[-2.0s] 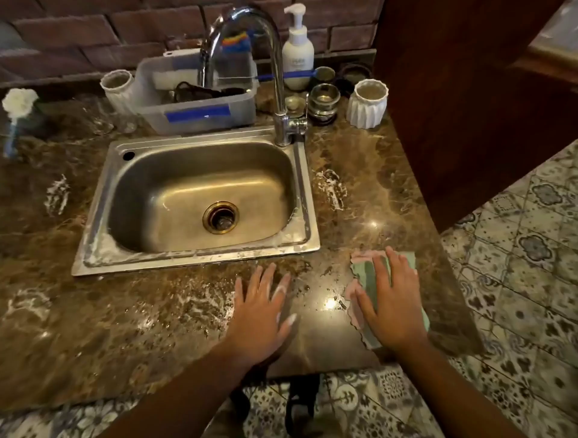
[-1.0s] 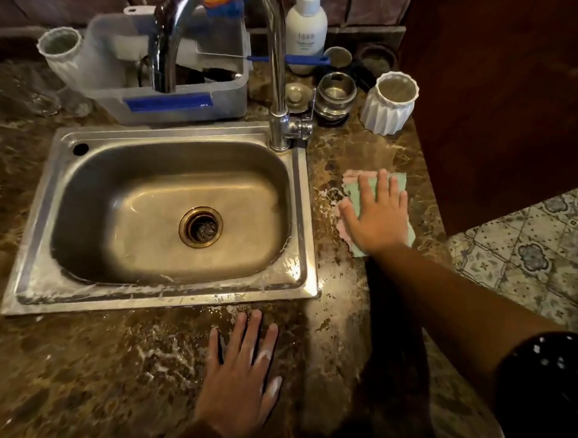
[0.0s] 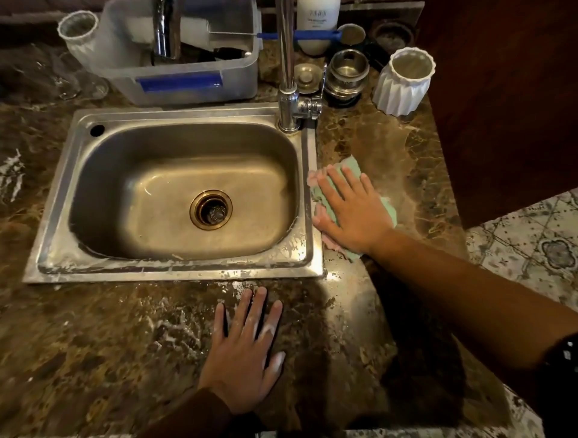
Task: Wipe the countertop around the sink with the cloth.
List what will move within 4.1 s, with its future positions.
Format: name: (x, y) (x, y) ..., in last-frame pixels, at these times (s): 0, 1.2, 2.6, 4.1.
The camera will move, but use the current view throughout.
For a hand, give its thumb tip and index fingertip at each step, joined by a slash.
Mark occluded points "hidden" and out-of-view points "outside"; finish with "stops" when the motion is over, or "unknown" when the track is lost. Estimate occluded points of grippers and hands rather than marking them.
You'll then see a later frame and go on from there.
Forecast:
green and pink cloth: (350, 208) (299, 344) (106, 341) outside
left hand: (281, 353)/(274, 301) (201, 350)/(197, 305) (51, 373)/(45, 330) outside
right hand: (317, 209)/(323, 175) (257, 337)/(280, 291) (72, 342)/(90, 297) outside

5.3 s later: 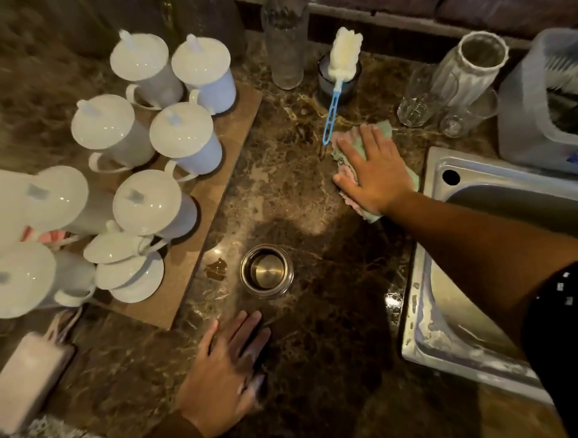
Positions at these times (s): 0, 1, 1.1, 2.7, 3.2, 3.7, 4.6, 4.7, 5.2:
green and pink cloth: (373, 172) (331, 382) (321, 413) outside outside outside outside outside outside
left hand: (260, 376)/(265, 329) (259, 365)/(266, 323) (259, 366)/(266, 323) outside outside outside outside outside (443, 365)/(432, 318)
right hand: (337, 173)/(344, 139) (292, 395)/(292, 343) (281, 425)/(282, 372) unknown

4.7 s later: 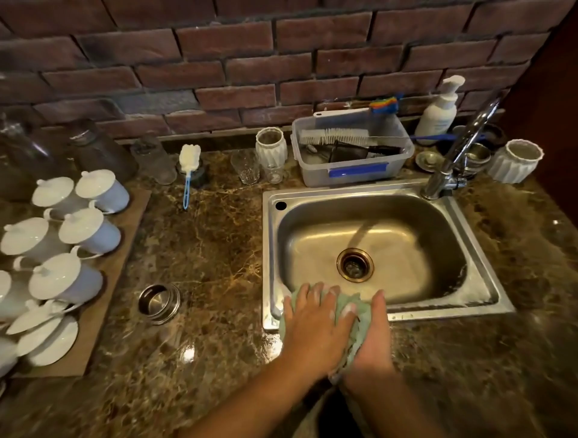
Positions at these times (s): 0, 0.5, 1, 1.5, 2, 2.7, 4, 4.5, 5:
green and pink cloth: (339, 325) (372, 280) (332, 311) (270, 253) (275, 279) (319, 314) (365, 316) (453, 293) (445, 226)
left hand: (348, 305)/(338, 280) (279, 319)/(271, 292) (252, 321)/(244, 293) (251, 321)/(243, 295) (251, 319)/(244, 293) (250, 320)/(244, 292) (334, 302)/(322, 278) (392, 290)/(370, 278) (389, 291)/(368, 279)
right hand: (376, 287)/(321, 288) (395, 234)/(354, 251) (295, 307)/(312, 301) (251, 254)/(277, 239) (258, 289)/(271, 265) (299, 343)/(298, 312) (345, 326)/(351, 300) (443, 300)/(437, 287) (440, 236)/(436, 236)

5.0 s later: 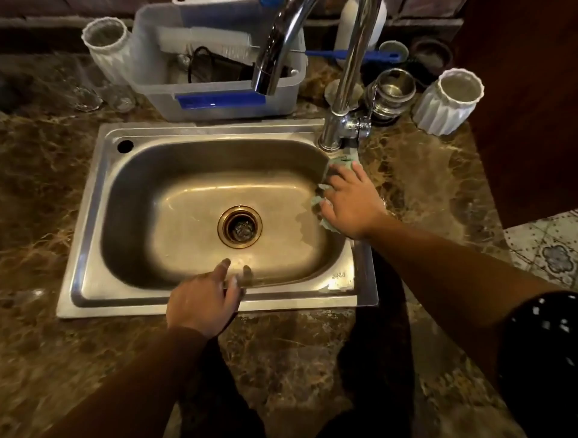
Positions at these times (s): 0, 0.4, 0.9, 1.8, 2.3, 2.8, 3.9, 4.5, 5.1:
green and pink cloth: (339, 188) (331, 276) (334, 296) (360, 259) (300, 294) (342, 210) (231, 323) (123, 346) (88, 361)
left hand: (234, 273)/(227, 252) (235, 275)/(228, 258) (235, 276)/(228, 270) (232, 273)/(229, 260) (232, 271)/(227, 260) (232, 274)/(226, 261) (178, 285)/(207, 268) (56, 302)/(62, 262) outside/(38, 265)
right hand: (324, 202)/(331, 200) (312, 288)/(311, 267) (322, 317)/(319, 291) (345, 287)/(343, 258) (281, 316)/(279, 282) (329, 231)/(330, 221) (237, 288)/(212, 282) (252, 284)/(161, 284) (181, 312)/(108, 301)

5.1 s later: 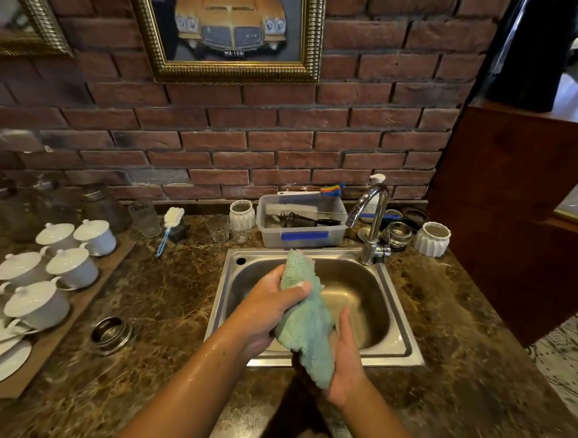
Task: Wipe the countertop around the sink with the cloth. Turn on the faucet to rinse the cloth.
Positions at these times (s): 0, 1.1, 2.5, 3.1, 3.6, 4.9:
green and pink cloth: (305, 316) (306, 310) (362, 298) (350, 274) (338, 268) (331, 275)
left hand: (312, 284)/(310, 266) (299, 310)/(308, 292) (359, 276)/(368, 285) (343, 267)/(349, 267) (325, 258)/(337, 256) (324, 264)/(330, 267)
right hand: (336, 302)/(290, 310) (324, 280)/(309, 273) (375, 273)/(365, 263) (373, 255)/(369, 255) (390, 226)/(378, 236) (394, 232)/(380, 242)

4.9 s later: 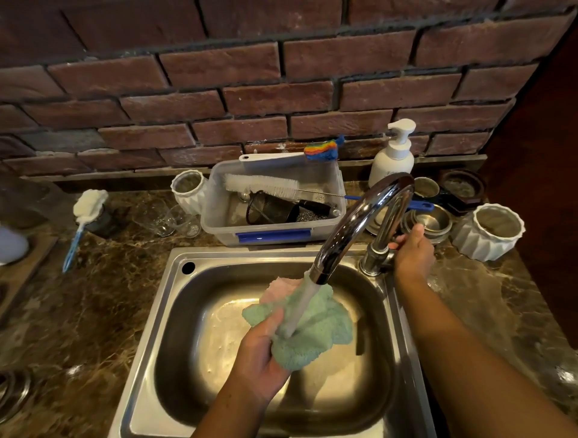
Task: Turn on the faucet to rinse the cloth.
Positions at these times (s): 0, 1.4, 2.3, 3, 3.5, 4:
green and pink cloth: (301, 321) (301, 351) (277, 352) (292, 350) (293, 358) (287, 328)
chrome faucet handle: (399, 251) (400, 263) stops
left hand: (288, 307)/(304, 298) (289, 327)/(307, 328) (260, 318)/(287, 328) (283, 338)/(290, 338) (288, 320)/(305, 329) (279, 324)/(295, 326)
right hand: (420, 227)/(395, 240) (318, 305)/(320, 313) (297, 309)/(293, 316) (316, 309)/(303, 313) (295, 323)/(294, 323) (273, 314)/(270, 326)

